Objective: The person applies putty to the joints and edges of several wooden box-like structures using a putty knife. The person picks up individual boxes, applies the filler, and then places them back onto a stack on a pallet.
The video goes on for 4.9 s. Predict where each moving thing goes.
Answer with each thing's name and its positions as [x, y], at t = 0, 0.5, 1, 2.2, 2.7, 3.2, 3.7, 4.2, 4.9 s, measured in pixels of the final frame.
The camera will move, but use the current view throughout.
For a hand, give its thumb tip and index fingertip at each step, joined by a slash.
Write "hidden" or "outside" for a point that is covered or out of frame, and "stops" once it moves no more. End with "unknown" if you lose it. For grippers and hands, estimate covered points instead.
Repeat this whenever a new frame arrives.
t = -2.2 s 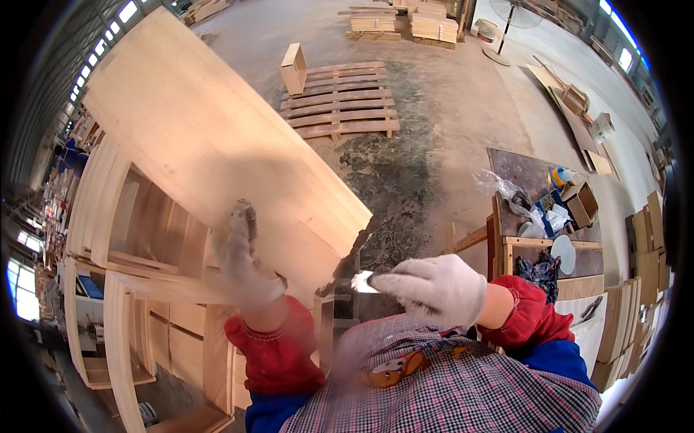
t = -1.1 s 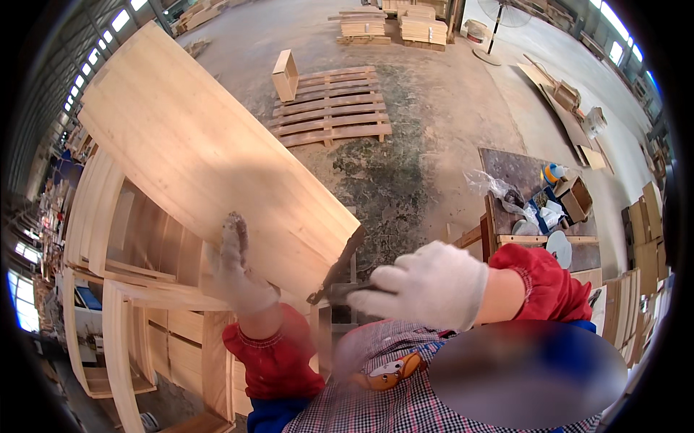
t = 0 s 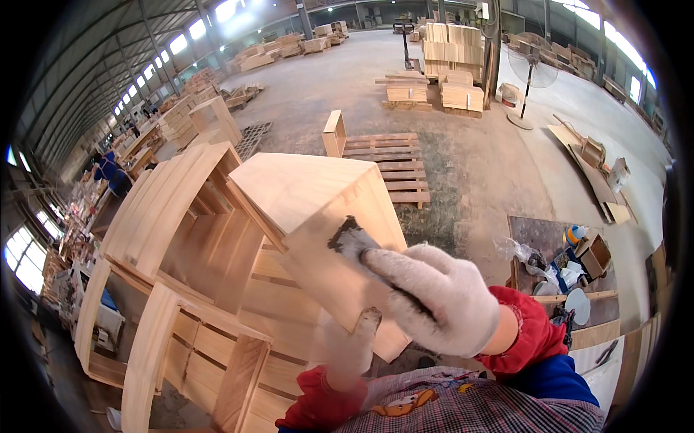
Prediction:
putty knife with wooden handle: [371, 260] [356, 240] [356, 273] [360, 270] [435, 192] [418, 197] [411, 221] [410, 234] [343, 292]
open wooden box frame: [320, 238] [321, 239] [324, 238] [331, 245] [330, 247] [331, 252] [331, 252] [328, 253] [326, 246]
left hand: [371, 309]/[368, 289] [379, 314]/[381, 303] [382, 319]/[382, 310] [377, 327]/[359, 301] [369, 339]/[368, 322] [367, 335]/[370, 330] [367, 338]/[369, 331] [364, 335]/[362, 330] [373, 340]/[370, 326]
right hand: [402, 298]/[380, 255] [384, 284]/[366, 242] [424, 307]/[368, 269] [423, 291]/[378, 267] [470, 226]/[443, 200] [439, 234]/[420, 202] [465, 253]/[428, 215] [448, 274]/[422, 232] [413, 318]/[358, 290]

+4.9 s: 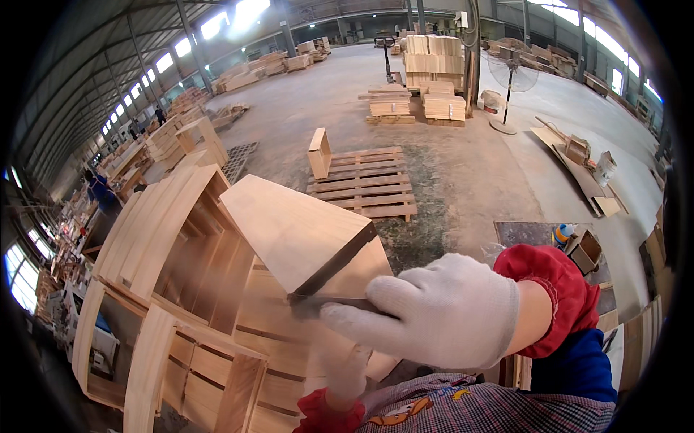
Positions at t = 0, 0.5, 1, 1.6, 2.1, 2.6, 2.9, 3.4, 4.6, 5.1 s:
putty knife with wooden handle: [331, 309] [429, 196] [439, 277] [468, 339] [497, 295] [502, 270] [491, 239] [437, 188] [317, 169] [330, 167]
open wooden box frame: [314, 265] [316, 270] [343, 271] [358, 277] [377, 228] [405, 220] [410, 199] [349, 180] [291, 175] [317, 170]
left hand: [366, 353]/[363, 340] [354, 354]/[352, 338] [385, 332]/[381, 317] [291, 231]/[303, 218] [363, 218]/[366, 217] [365, 229]/[373, 233] [379, 198]/[383, 202] [339, 174]/[341, 181] [282, 168]/[285, 176] [306, 165]/[312, 173]
right hand: [400, 328]/[345, 306] [471, 226]/[439, 196] [434, 274]/[421, 249] [459, 311]/[454, 291] [492, 286]/[492, 276] [498, 263]/[495, 256] [488, 229]/[484, 229] [432, 184]/[430, 185] [314, 172]/[310, 171] [327, 169]/[324, 170]

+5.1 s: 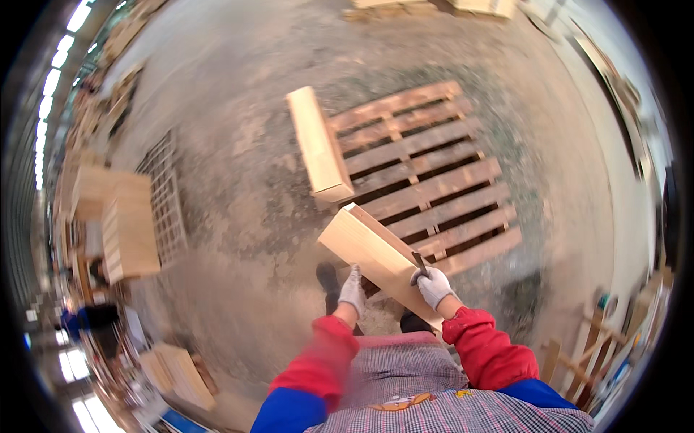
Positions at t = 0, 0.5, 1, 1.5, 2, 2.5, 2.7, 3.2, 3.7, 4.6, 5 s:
putty knife with wooden handle: [422, 268] [387, 278] [367, 276] [368, 275] [368, 277] [365, 273] [365, 273] [366, 273] [416, 304] [404, 376] [398, 378]
open wooden box frame: [380, 260] [378, 260] [358, 262] stops
open wooden box frame: [319, 144] [321, 148] [324, 149] [323, 156] [329, 158] [330, 158] [329, 159] [330, 160] [324, 151] stops
left hand: [352, 262]/[368, 265] [304, 163]/[306, 168] [306, 158]/[310, 166] [307, 173]/[309, 181] [309, 175]/[310, 182] [308, 173]/[311, 181] [306, 172]/[309, 181] [309, 170]/[312, 178] [266, 265]/[265, 264] [261, 296]/[263, 294] [290, 285]/[292, 278]
right hand: [419, 280]/[413, 284] [386, 286]/[381, 288] [365, 280]/[360, 283] [366, 281]/[361, 283] [366, 282]/[361, 284] [364, 280]/[359, 282] [363, 279]/[359, 280] [364, 278]/[360, 278] [406, 310]/[399, 305] [393, 379]/[388, 374] [386, 374]/[388, 369]

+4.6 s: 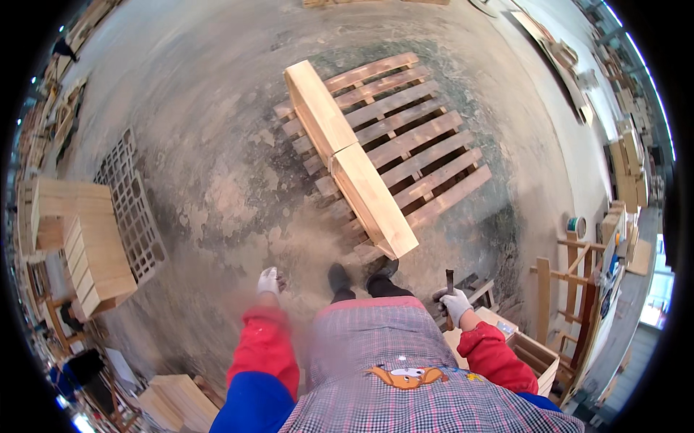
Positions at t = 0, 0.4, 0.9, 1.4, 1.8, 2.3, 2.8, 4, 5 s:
putty knife with wooden handle: [450, 292] [446, 296] [405, 370] [407, 369] [457, 354] [523, 302] [549, 304] [537, 362] [553, 372]
left hand: [274, 267]/[274, 266] [306, 243]/[303, 240] [344, 173]/[339, 178] [431, 210]/[429, 207] [426, 201]/[422, 203] [503, 163]/[500, 164] [589, 261]/[585, 262] [547, 404]/[540, 410] [557, 397]/[552, 404]
right hand: [441, 299]/[434, 296] [435, 295]/[432, 291] [414, 359]/[415, 358] [419, 362]/[418, 362] [464, 348]/[462, 348] [531, 296]/[528, 296] [553, 301]/[551, 302] [540, 361]/[533, 364] [557, 370]/[549, 374]

